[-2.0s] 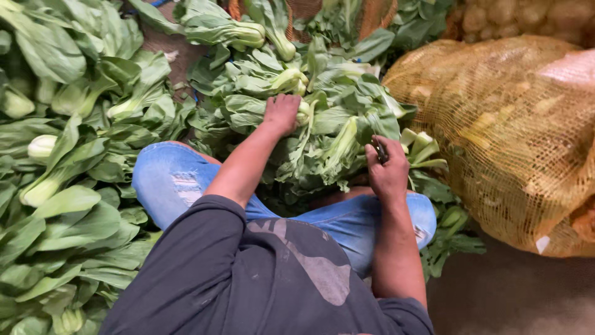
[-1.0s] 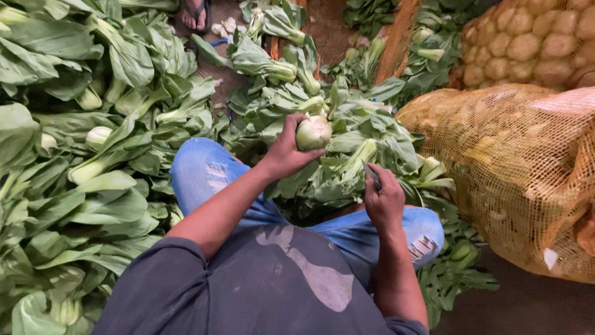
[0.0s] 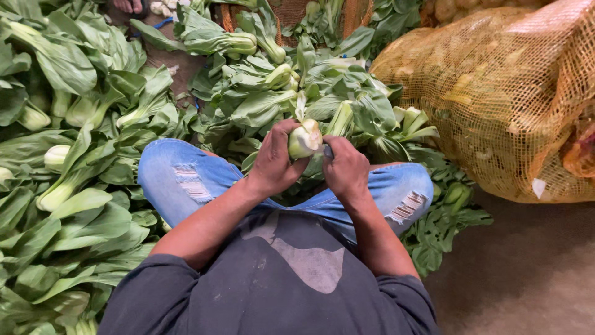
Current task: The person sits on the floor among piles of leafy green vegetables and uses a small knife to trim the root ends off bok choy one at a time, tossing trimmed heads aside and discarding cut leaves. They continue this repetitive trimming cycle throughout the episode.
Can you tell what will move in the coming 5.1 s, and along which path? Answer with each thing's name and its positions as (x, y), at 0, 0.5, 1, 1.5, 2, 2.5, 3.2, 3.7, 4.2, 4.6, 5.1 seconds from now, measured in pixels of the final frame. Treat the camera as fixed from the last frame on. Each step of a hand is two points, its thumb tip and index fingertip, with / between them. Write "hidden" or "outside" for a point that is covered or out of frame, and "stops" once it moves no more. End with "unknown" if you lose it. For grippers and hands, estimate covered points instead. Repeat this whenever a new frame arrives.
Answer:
small dark-handled knife: (326, 151) (344, 146) (396, 109) (368, 139) (452, 164) (415, 144) (352, 148) (308, 151) (306, 164) (324, 154) (349, 140)
smooth pale bok choy head: (304, 141) (305, 143) (310, 128) (329, 148) (415, 179) (376, 163) (342, 142) (314, 134) (309, 145) (323, 146) (312, 162)
plump speckled bok choy head: (263, 106) (263, 106) (263, 106) (263, 106) (263, 106) (263, 106) (269, 75) (276, 133) (281, 158) (279, 161) (260, 164)
loose bok choy leaf with pale stalk: hidden hidden hidden (281, 178) (397, 48) hidden hidden hidden hidden hidden hidden
loose dark green bok choy leaf: hidden hidden (410, 98) (393, 58) hidden hidden hidden hidden hidden hidden hidden
left hand: (308, 155)/(297, 128) (314, 162)/(309, 124) (322, 114)/(317, 85) (330, 115)/(341, 121) (354, 54)/(345, 40) (288, 108)/(287, 91) (280, 99)/(260, 51) (275, 155)/(266, 111) (277, 178)/(279, 137) (278, 183)/(275, 137) (279, 148)/(275, 106)
right hand: (331, 148)/(329, 138) (317, 162)/(319, 128) (372, 123)/(395, 85) (345, 155)/(343, 120) (441, 172)/(411, 136) (386, 155)/(377, 130) (340, 146)/(356, 111) (308, 157)/(342, 107) (304, 165)/(331, 119) (317, 151)/(341, 121) (325, 163)/(310, 131)

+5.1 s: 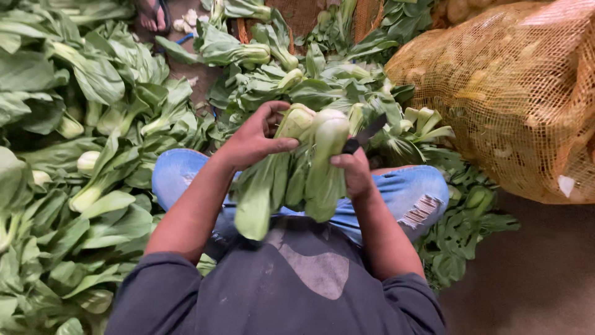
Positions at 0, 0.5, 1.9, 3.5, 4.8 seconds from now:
small dark-handled knife: (363, 136) (406, 128) (460, 173) hidden (292, 148)
smooth pale bok choy head: (325, 160) (362, 158) (404, 175) hidden hidden
plump speckled bok choy head: (274, 163) (264, 160) (287, 104) hidden hidden
left hand: (293, 146)/(288, 107) (286, 145)/(303, 127) (284, 131)/(288, 91) unknown
right hand: (338, 159)/(323, 129) (380, 158)/(360, 126) (406, 186)/(412, 154) (336, 85)/(341, 73) (299, 158)/(303, 144)

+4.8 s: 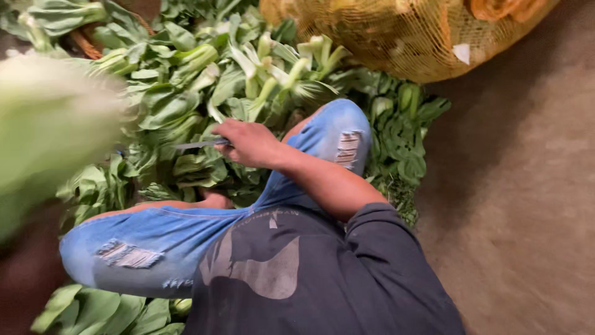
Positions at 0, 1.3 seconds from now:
small dark-handled knife: (206, 143) (324, 50)
right hand: (218, 149)/(216, 132) (290, 62)/(289, 52)

